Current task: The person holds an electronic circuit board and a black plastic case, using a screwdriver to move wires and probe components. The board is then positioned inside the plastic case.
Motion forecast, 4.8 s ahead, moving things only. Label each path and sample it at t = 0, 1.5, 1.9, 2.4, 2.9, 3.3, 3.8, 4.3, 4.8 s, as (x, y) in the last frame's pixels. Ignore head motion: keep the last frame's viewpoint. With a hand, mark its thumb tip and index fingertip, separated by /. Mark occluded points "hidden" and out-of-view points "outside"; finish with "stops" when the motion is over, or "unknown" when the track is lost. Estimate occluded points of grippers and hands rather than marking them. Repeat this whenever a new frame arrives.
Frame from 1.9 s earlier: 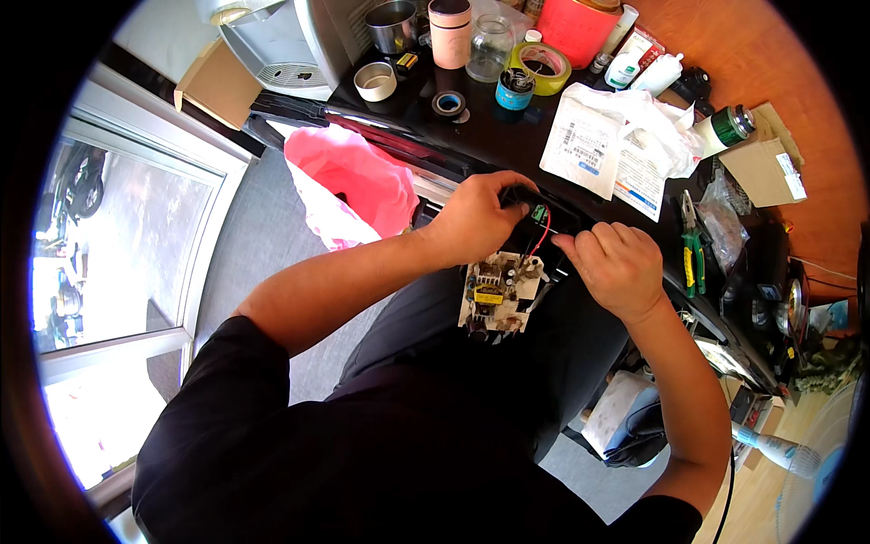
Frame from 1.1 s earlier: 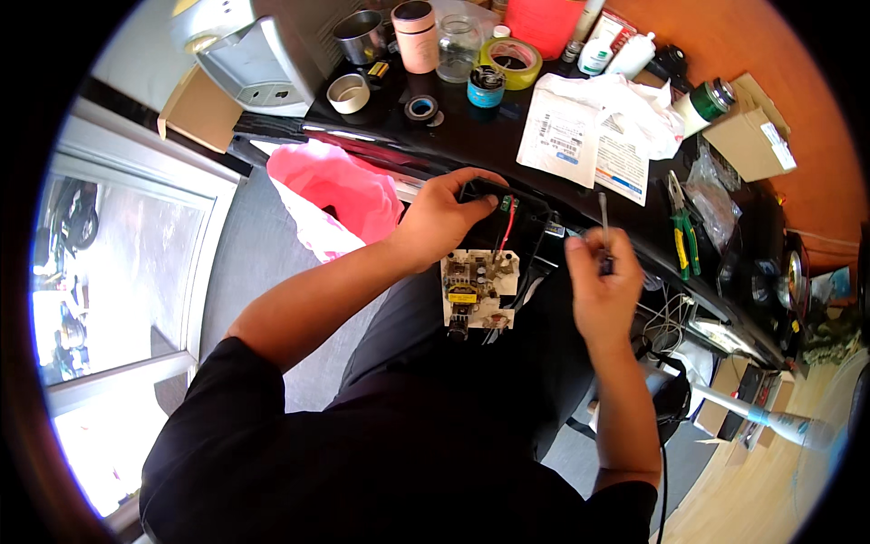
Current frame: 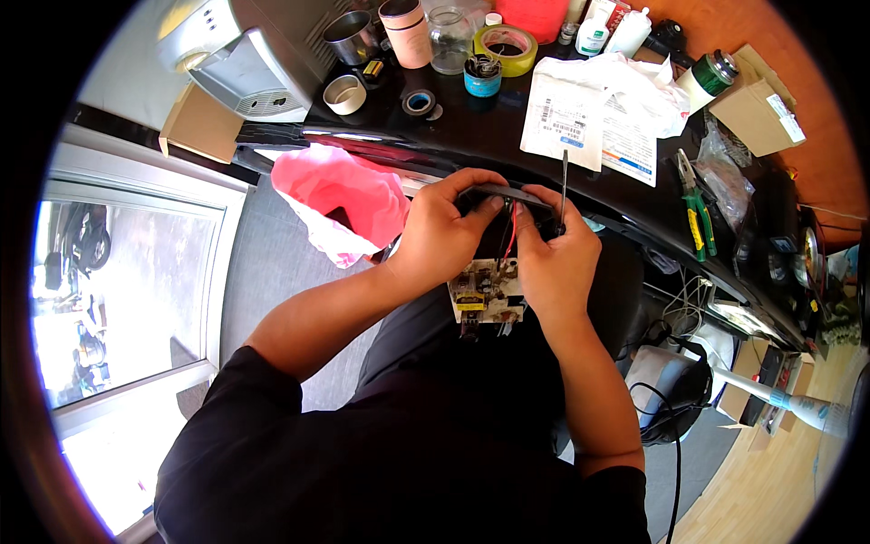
black plastic charger case: (506, 218) (492, 209) (492, 209) (493, 211) (496, 214) (513, 200) (571, 244) (571, 256) (563, 216)
circuit board: (487, 292) (487, 292) (487, 292) (487, 292) (487, 292) (496, 285) (490, 279) (484, 272) (478, 265)
screwdriver: (563, 201) (552, 196) (552, 198) (550, 199) (555, 199) (577, 191) (586, 346) (574, 364) (595, 315)
left hand: (495, 204)/(498, 188) (492, 191)/(498, 179) (493, 191)/(499, 180) (494, 197)/(501, 185) (493, 198)/(495, 188) (502, 199)/(508, 177) (516, 229)/(537, 167) (546, 229)/(556, 241) (518, 236)/(544, 181)
right hand: (519, 207)/(529, 194) (517, 220)/(527, 181) (520, 214)/(528, 182) (515, 203)/(524, 189) (516, 202)/(525, 191) (529, 200)/(543, 177) (583, 279)/(582, 270) (574, 303)/(553, 307) (583, 270)/(597, 262)

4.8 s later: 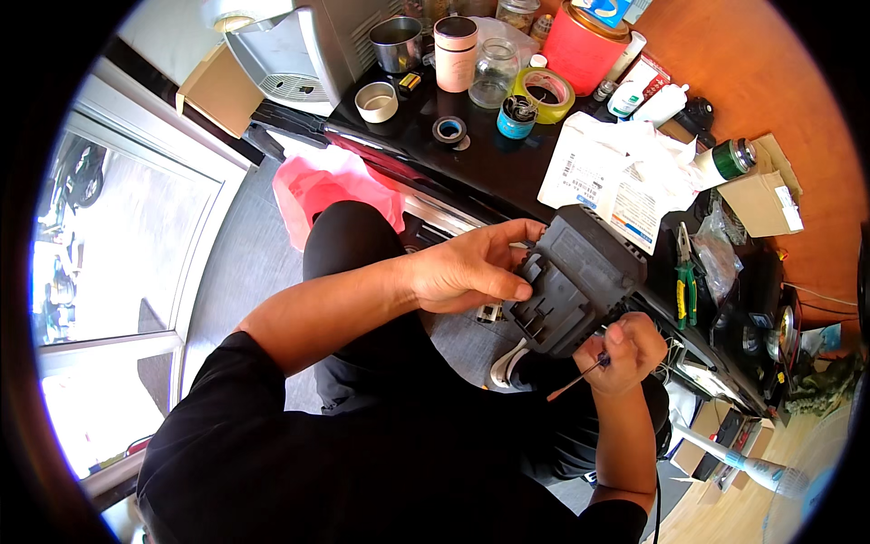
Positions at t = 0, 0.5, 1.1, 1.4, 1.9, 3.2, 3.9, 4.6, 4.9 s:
black plastic charger case: (574, 280) (574, 219) (563, 193) (561, 192) (552, 194) (575, 199) (519, 209) (499, 163) (497, 179)
circuit board: (489, 313) (493, 281) (477, 263) (484, 273) (493, 278) (523, 271) (520, 280) (530, 273) (510, 279)
screwdriver: (585, 373) (649, 280) (621, 235) (623, 223) (613, 227) (633, 246) (605, 246) (497, 319) (531, 299)
left hand: (533, 294)/(562, 241) (529, 258)/(553, 178) (517, 235)/(534, 155) (522, 229)/(531, 158) (524, 214)/(533, 160) (520, 177)/(542, 159) (520, 230)/(533, 191) (454, 135)/(523, 158) (441, 162)/(526, 162)
right hand: (579, 329)/(597, 329) (609, 282)/(607, 233) (598, 258)/(578, 220) (606, 241)/(578, 214) (612, 223)/(575, 212) (599, 227)/(586, 225) (592, 210)/(564, 209) (530, 296)/(485, 282) (548, 290)/(526, 283)

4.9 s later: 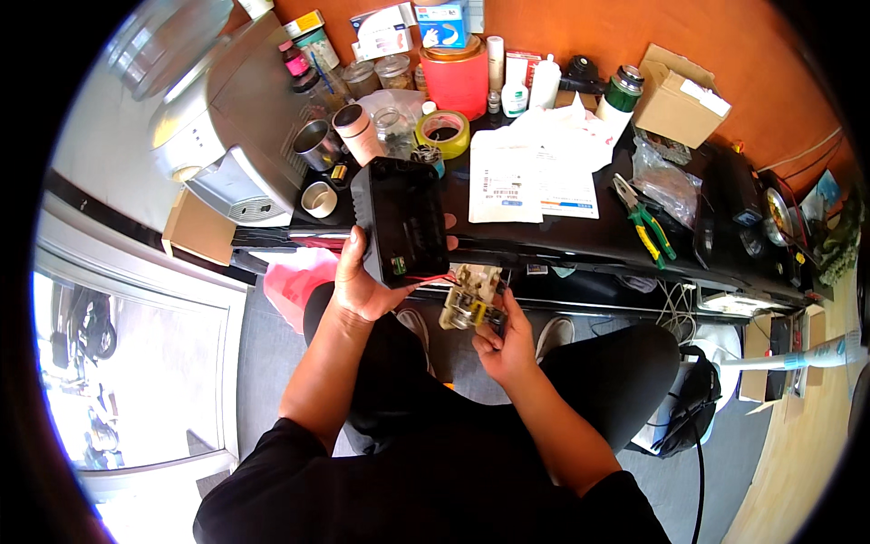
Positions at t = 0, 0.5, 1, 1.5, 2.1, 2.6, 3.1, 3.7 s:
black plastic charger case: (401, 222) (398, 237) (416, 257) (456, 271) (465, 261) (467, 255) (498, 256) (502, 265)
circuit board: (474, 298) (512, 303) (498, 314) (511, 300) (510, 271) (520, 276) (531, 275) (537, 275)
screwdriver: (500, 307) (574, 264) (553, 233) (547, 224) hidden hidden hidden hidden
left hand: (348, 228)/(426, 198) (347, 264)/(434, 204) (372, 304)/(453, 216) (424, 309)/(467, 245) (443, 236)/(486, 249) (447, 234)/(486, 243) (490, 312)/(478, 239) (490, 313)/(480, 243)
right hand: (511, 293)/(490, 296) (568, 280)/(537, 256) (554, 249)/(521, 258) (551, 239)/(529, 245) (553, 226)/(514, 253) (566, 230)/(519, 248) (575, 232)/(532, 229) (580, 231)/(537, 226)

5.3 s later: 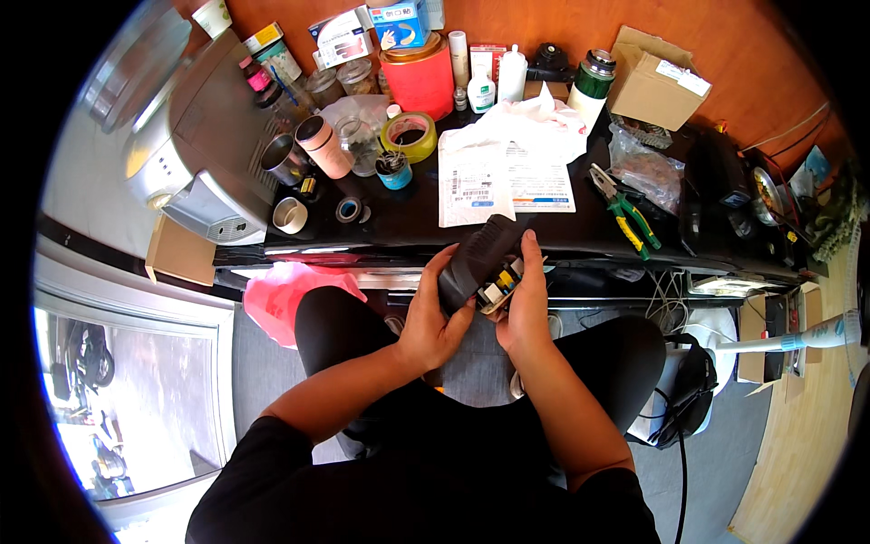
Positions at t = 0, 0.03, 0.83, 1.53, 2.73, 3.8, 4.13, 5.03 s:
black plastic charger case: (477, 261) (478, 260) (482, 258) (450, 275) (461, 278) (464, 274) (458, 279) (460, 285)
circuit board: (500, 286) (500, 285) (509, 282) (503, 261) (484, 276) (470, 274) (461, 276) (459, 315)
screwdriver: hidden hidden hidden (518, 232) (501, 226) (512, 243) (536, 290) (575, 298)
left hand: (467, 298)/(451, 250) (468, 300)/(451, 251) (480, 320)/(455, 252) (434, 288)/(458, 242) (445, 262)/(473, 242) (460, 267)/(466, 249) (448, 263)/(470, 260) (439, 318)/(469, 260)
right hand: (533, 234)/(495, 241) (533, 235)/(495, 240) (535, 220)/(502, 224) (471, 261)/(513, 226) (497, 235)/(488, 239) (511, 260)/(518, 239) (547, 293)/(547, 283) (538, 309)/(533, 288)

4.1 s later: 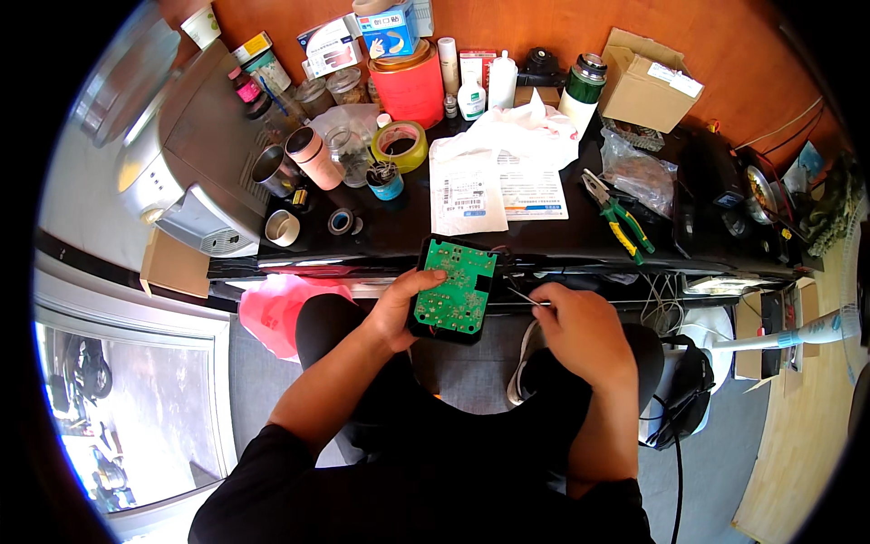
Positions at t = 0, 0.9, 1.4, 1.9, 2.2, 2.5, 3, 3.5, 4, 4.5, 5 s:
black plastic charger case: (453, 290) (455, 297) (464, 296) (465, 298) (463, 314) (470, 331) stops
circuit board: (455, 287) (454, 327) (466, 327) (468, 328) (466, 332) (473, 339) stops
screwdriver: (531, 299) (570, 308) (567, 306) (565, 307) (543, 310) (523, 293) (520, 289) (519, 287) (522, 273) (520, 278) (531, 278)
left hand: (442, 274)/(464, 270) (435, 331)/(463, 271) (451, 337)/(470, 267) (454, 339)/(472, 269) (464, 339)/(478, 288) (469, 341)/(486, 303) (467, 341)/(487, 305) unknown
right hand: (542, 303)/(542, 291) (533, 320)/(528, 299) (536, 315)/(533, 291) (538, 314)/(537, 293) (531, 319)/(524, 302) (513, 309)/(507, 290) (513, 308)/(507, 291) (510, 307)/(505, 290) (511, 308)/(505, 289) (508, 303)/(503, 284) (518, 307)/(513, 285)

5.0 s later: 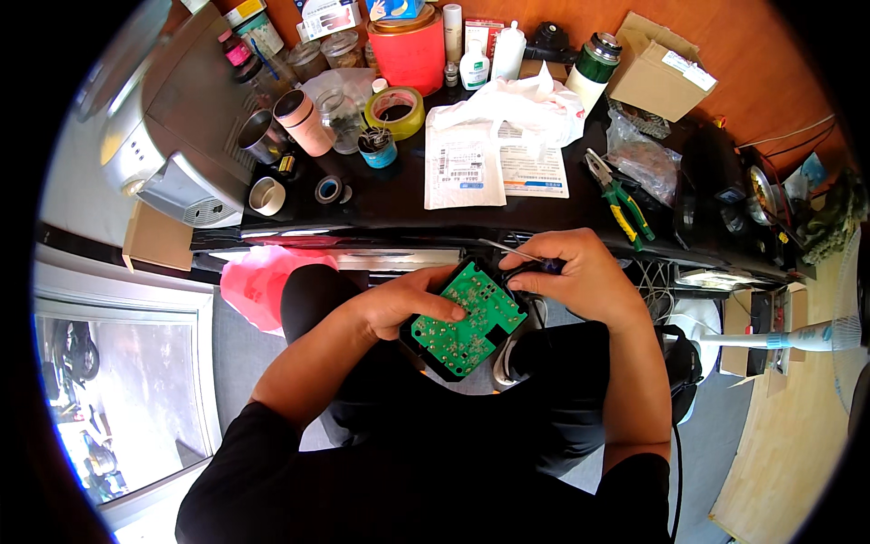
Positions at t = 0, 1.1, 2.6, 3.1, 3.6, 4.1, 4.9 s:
black plastic charger case: (465, 318) (463, 306) (464, 312) (445, 290) (441, 306) (454, 302) (464, 319)
circuit board: (468, 320) (468, 307) (466, 313) (445, 291) (441, 310) (457, 303) (467, 319)
screwdriver: (530, 258) (527, 253) (538, 246) (560, 226) (501, 221) (535, 246) (500, 258)
left hand: (464, 319)/(487, 286) (467, 307)/(485, 269) (461, 309)/(484, 277) (426, 280)/(459, 255) (426, 310)/(461, 265) (457, 296)/(473, 263) (466, 319)/(484, 286)
right hand: (515, 288)/(510, 265) (511, 271)/(509, 255) (520, 266)/(512, 248) (533, 221)/(518, 233) (505, 231)/(486, 247) (513, 271)/(521, 270) (507, 302)/(513, 288)

